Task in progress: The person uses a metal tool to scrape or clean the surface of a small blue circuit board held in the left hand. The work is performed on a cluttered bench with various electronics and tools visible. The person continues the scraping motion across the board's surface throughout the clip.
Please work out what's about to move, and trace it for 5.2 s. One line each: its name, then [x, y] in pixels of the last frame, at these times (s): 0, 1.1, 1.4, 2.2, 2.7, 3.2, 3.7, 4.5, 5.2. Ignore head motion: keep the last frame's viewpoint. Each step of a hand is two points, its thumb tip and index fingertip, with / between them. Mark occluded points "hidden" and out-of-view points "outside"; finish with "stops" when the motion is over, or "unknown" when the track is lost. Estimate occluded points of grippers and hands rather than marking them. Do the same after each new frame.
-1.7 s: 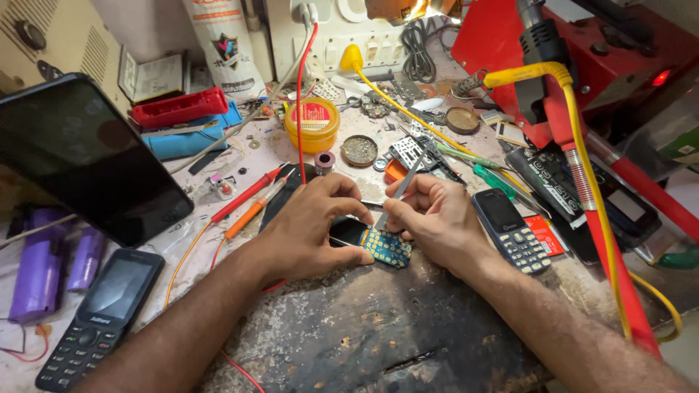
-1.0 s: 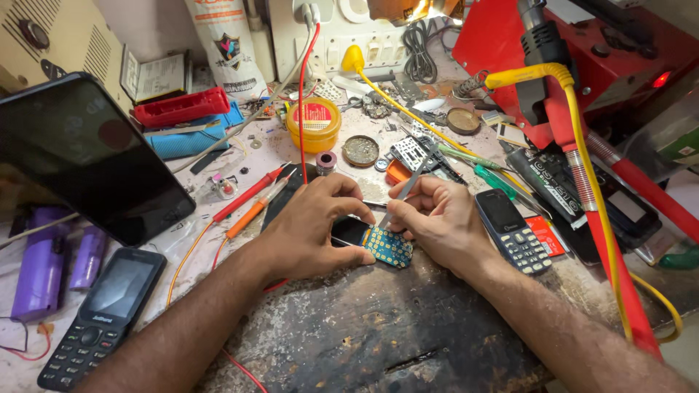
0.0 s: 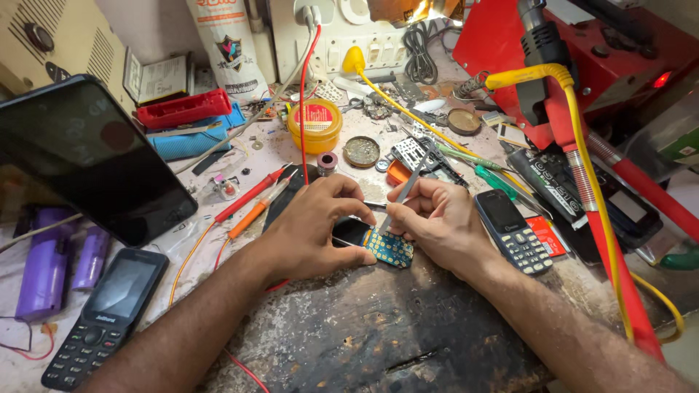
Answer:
flat metal scraping tool: [403, 193] [404, 189] [404, 190] [407, 191] [408, 191] [406, 190] [405, 193] [446, 250] [448, 248]
right hand: [390, 207]/[389, 200] [390, 205]/[389, 197] [391, 205]/[389, 198] [394, 202]/[390, 193] [393, 205]/[391, 197] [393, 206]/[391, 198] [392, 207]/[391, 200] [413, 247]/[414, 236] [411, 247]/[415, 239]

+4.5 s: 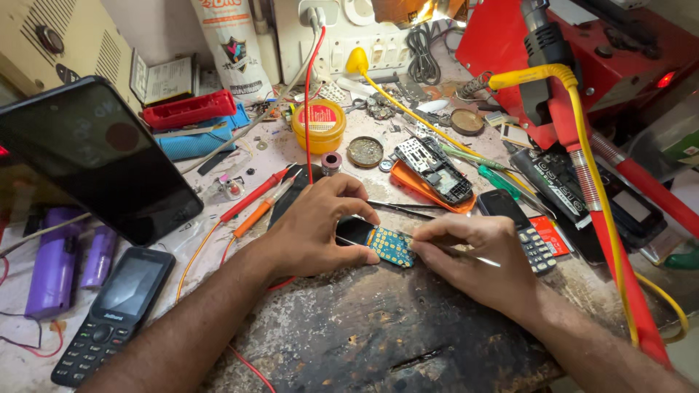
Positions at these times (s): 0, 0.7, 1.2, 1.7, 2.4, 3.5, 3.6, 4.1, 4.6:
flat metal scraping tool: [451, 250] [453, 247] [445, 257] [452, 231] [413, 187] stops
right hand: [417, 246]/[418, 236] [416, 247]/[419, 239] [413, 250]/[415, 239] [421, 236]/[418, 222] [400, 205]/[399, 191] [401, 204]/[403, 194] stops

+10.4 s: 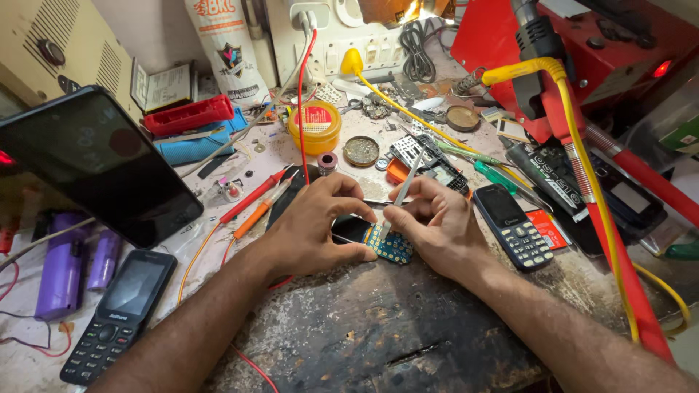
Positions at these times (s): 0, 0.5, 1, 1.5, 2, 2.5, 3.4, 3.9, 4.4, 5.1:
flat metal scraping tool: [402, 194] [399, 198] [396, 201] [402, 196] [398, 201] [424, 189] [423, 202] [413, 204] stops
right hand: [389, 213]/[392, 199] [387, 215]/[388, 197] [384, 218]/[385, 201] [392, 213]/[394, 199] [384, 212]/[387, 198] [410, 199]/[413, 190] [408, 221]/[410, 210] [403, 219]/[402, 211] [402, 219]/[401, 207] [397, 217]/[398, 203]

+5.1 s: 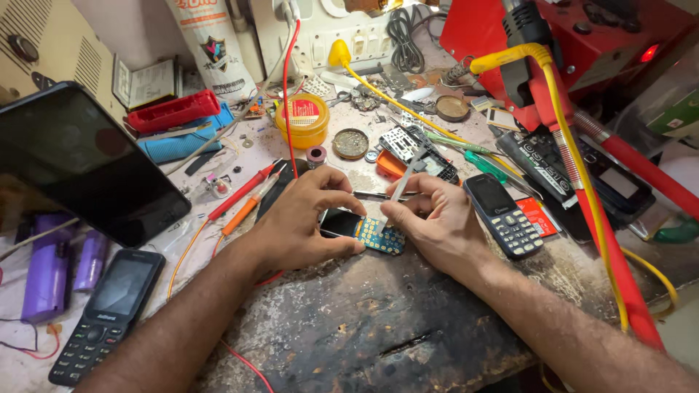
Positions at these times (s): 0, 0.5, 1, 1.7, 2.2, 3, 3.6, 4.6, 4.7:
flat metal scraping tool: [399, 191] [409, 182] [410, 191] [409, 189] [412, 192] [418, 192] [419, 194] [419, 200] [423, 199]
right hand: [385, 208]/[387, 194] [392, 201]/[393, 191] [397, 208]/[397, 201] [395, 206]/[395, 196] [400, 210]/[399, 199] [407, 212]/[407, 203] [406, 210]/[409, 203] [405, 220]/[408, 216] [412, 217]/[413, 211]

